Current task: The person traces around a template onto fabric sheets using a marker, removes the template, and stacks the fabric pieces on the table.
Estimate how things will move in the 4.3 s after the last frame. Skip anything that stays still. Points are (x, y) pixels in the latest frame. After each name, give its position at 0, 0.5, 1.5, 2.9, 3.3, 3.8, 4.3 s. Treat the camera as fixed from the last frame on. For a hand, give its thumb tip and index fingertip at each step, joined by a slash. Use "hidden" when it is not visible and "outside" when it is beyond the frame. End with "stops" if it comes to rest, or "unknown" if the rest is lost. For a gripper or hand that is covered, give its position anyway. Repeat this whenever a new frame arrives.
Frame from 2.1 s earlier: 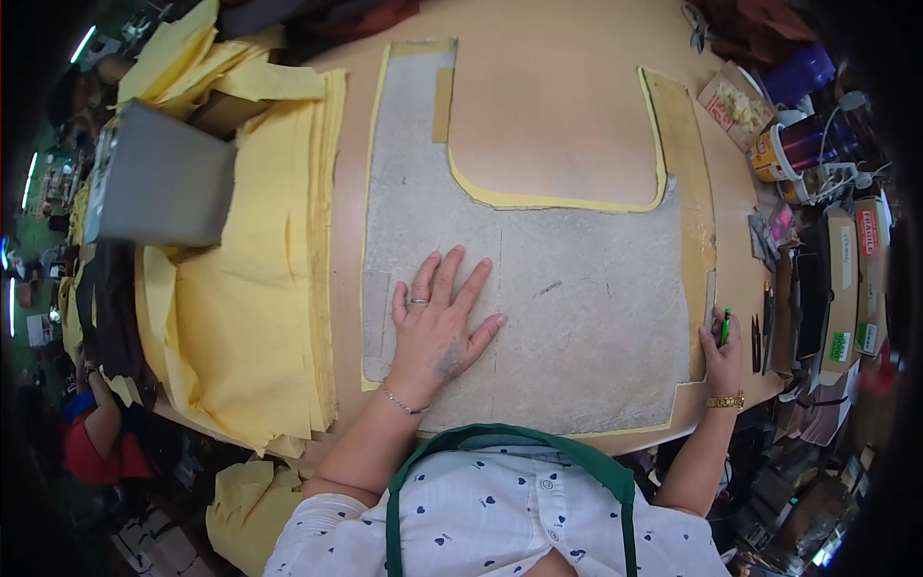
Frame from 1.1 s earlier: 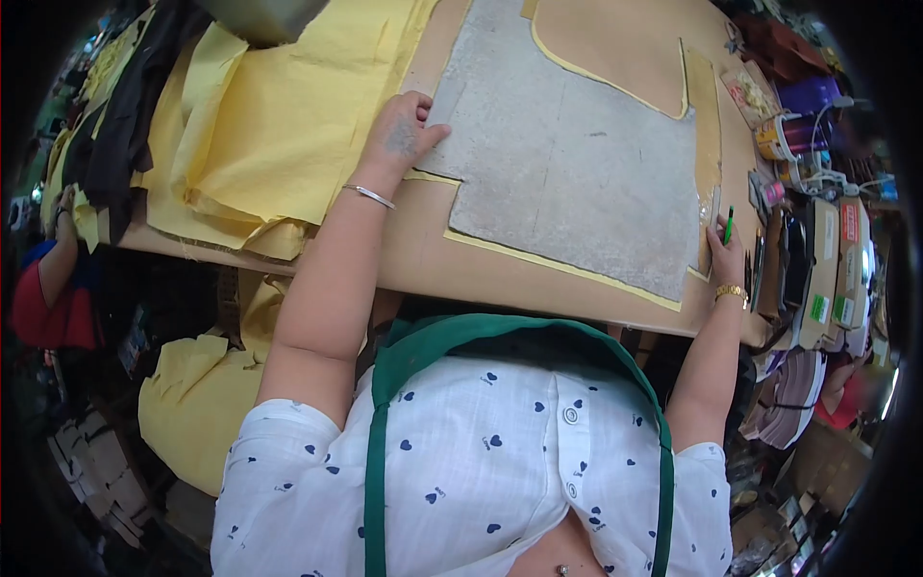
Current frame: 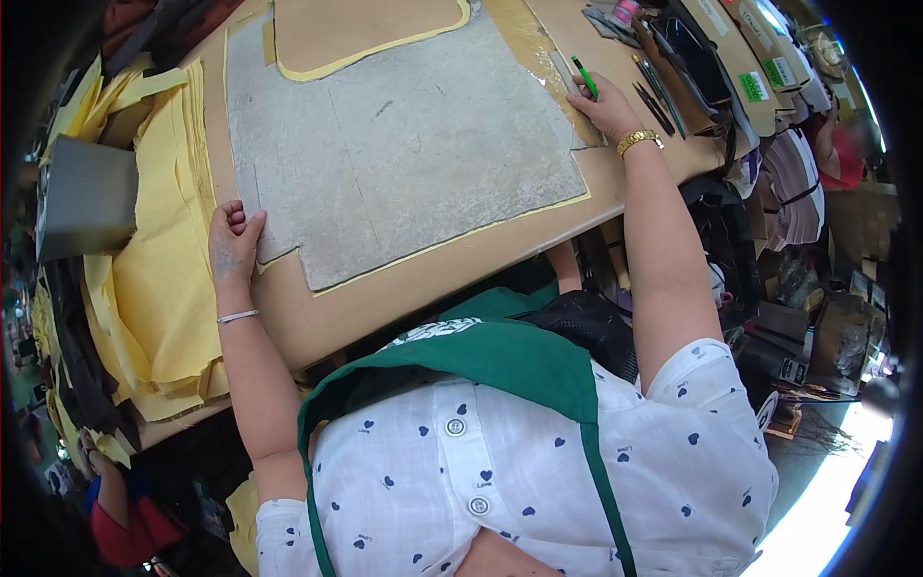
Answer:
green pencil: (586, 78) (586, 79) (316, 189) (314, 181) (315, 182) (370, 78) (355, 83)
left hand: (262, 212)/(241, 204) (258, 217)/(237, 206) (254, 8)/(239, 16) (273, 1)/(267, 2) (266, 8)/(259, 5) (274, 81)/(271, 68) (330, 180)/(292, 162)
right hand: (567, 98)/(576, 85) (573, 94)/(576, 80) (336, 176)/(317, 159) (333, 166)/(320, 156) (333, 168)/(320, 156) (357, 77)/(340, 96) (345, 74)/(335, 94)

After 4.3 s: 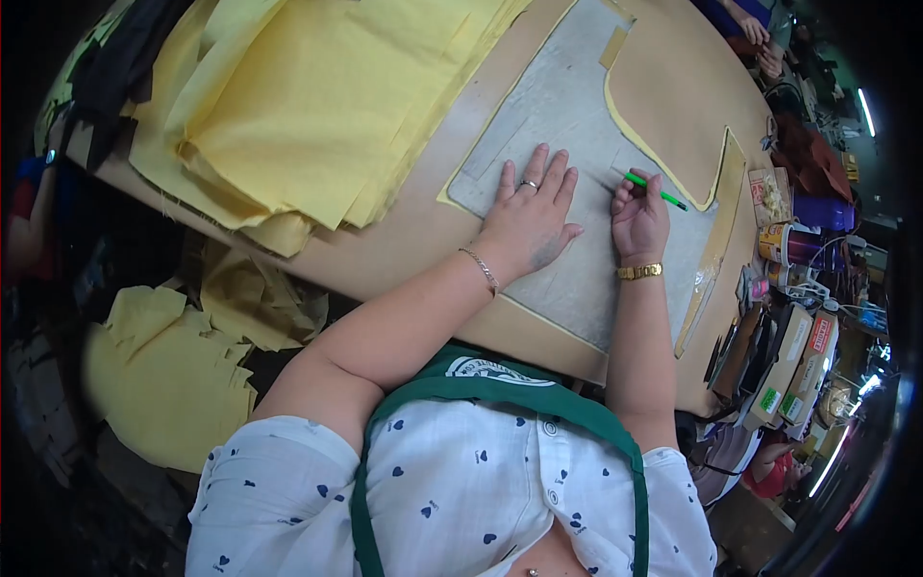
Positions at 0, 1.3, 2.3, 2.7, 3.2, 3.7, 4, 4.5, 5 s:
green pencil: (653, 189) (501, 208) (508, 208) (551, 233) (554, 298) (577, 326) (672, 386) (573, 334) (542, 319)
left hand: (576, 221)/(569, 171) (469, 187)/(497, 118) unknown
right hand: (657, 177)/(634, 172) (463, 204)/(473, 203) (467, 204)/(478, 205) (508, 224)/(516, 229) (517, 286)/(523, 288) (549, 322)/(559, 323) (650, 377)/(652, 377) (550, 327)/(556, 323) (518, 311)/(527, 308)

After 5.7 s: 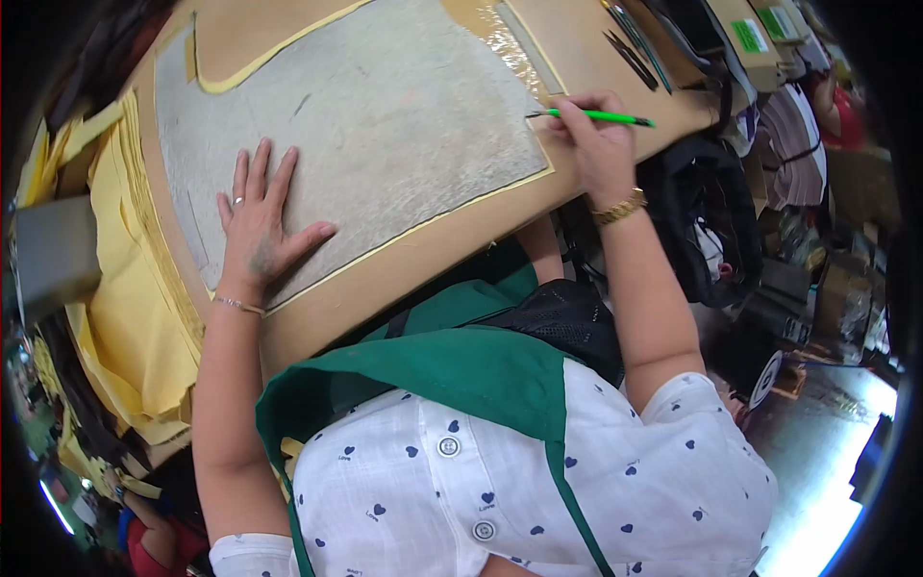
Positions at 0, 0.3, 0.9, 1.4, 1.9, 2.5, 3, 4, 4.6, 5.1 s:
green pencil: (594, 115) (583, 115) (577, 124) (563, 103) (551, 108) (526, 47) (149, 189) (140, 109) outside (192, 53)
left hand: (333, 228)/(294, 153) (430, 188)/(429, 131) (508, 182)/(521, 146) (506, 183)/(516, 144) (487, 176)/(502, 145) (273, 199)/(256, 175) (247, 128)/(218, 110) (245, 124)/(213, 106) (246, 116)/(217, 97) (229, 92)/(204, 86)
right hand: (564, 104)/(572, 103) (550, 107)/(557, 110) (540, 118)/(553, 121) (530, 108)/(544, 112) (547, 130)/(556, 122) (508, 64)/(507, 70) (161, 220)/(164, 207) (143, 128)/(145, 118) outside (198, 55)/(206, 51)

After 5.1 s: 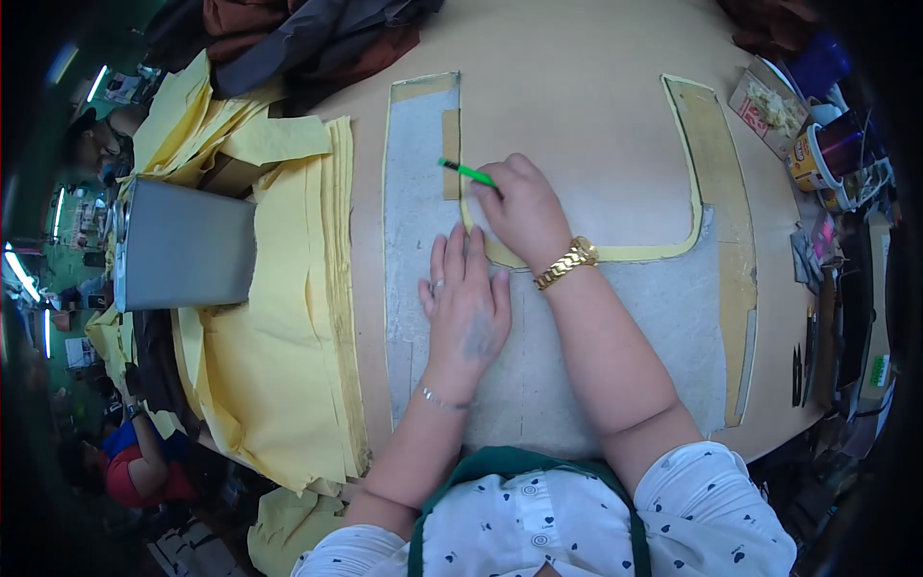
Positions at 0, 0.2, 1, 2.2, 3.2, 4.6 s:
green pencil: (472, 175) (533, 153) (362, 398) (424, 35) (478, 50) (483, 56)
right hand: (481, 187)/(489, 184) (509, 155)/(518, 167) (368, 426)/(371, 418) (402, 50)/(410, 47) (446, 49)/(458, 53) (456, 69)/(470, 69)

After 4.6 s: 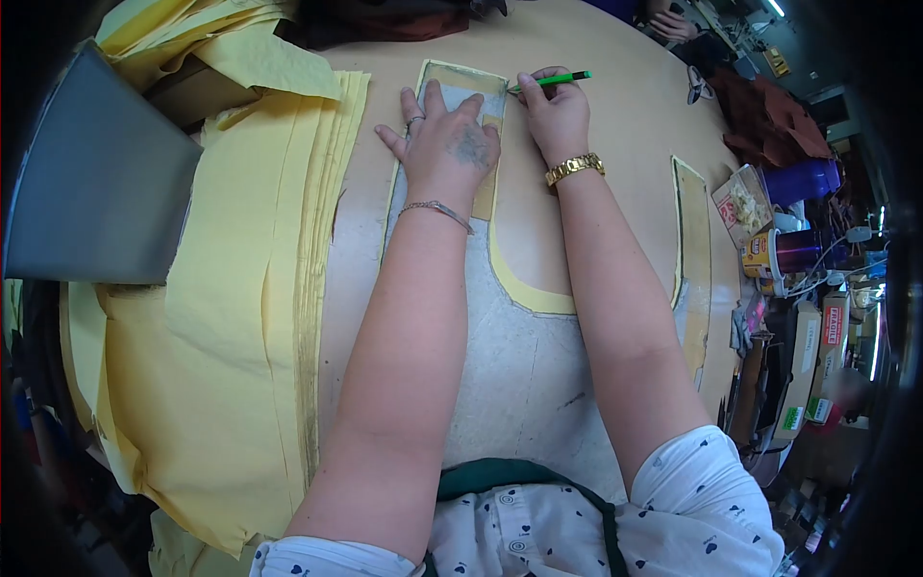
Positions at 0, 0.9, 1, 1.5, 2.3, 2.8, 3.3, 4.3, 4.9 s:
green pencil: (554, 79) (557, 82) (550, 85) (591, 316) (709, 234) (694, 131) (555, 92) (716, 228) (714, 161)
right hand: (521, 79)/(530, 84) (527, 78)/(532, 81) (519, 86)/(526, 89) (556, 317)/(566, 311) (696, 239)/(699, 242) (702, 124)/(698, 129) (524, 95)/(527, 100) (699, 234)/(700, 232) (705, 151)/(701, 156)

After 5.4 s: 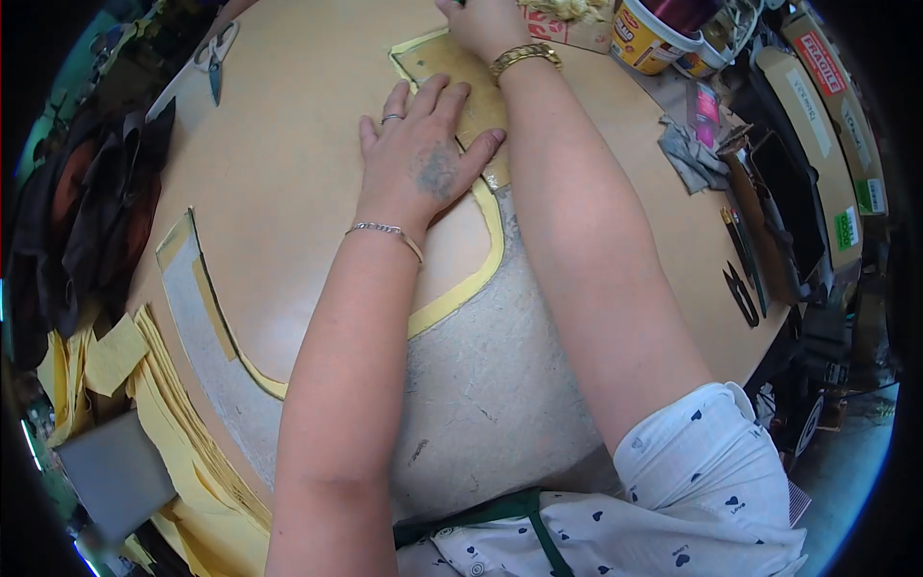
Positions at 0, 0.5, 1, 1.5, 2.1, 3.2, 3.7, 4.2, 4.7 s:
green pencil: (460, 3) (527, 8) (632, 38) (520, 6) (557, 43) (747, 371) (746, 367) (750, 340) (690, 360)
left hand: (487, 137)/(458, 84) (514, 156)/(455, 85) stops
right hand: (430, 4)/outside (504, 2)/(513, 9) (589, 41)/(588, 42) (492, 16)/(502, 11) (535, 50)/(553, 42) (738, 361)/(731, 362) (739, 356)/(729, 358) (734, 337)/(729, 323) (664, 382)/(681, 359)

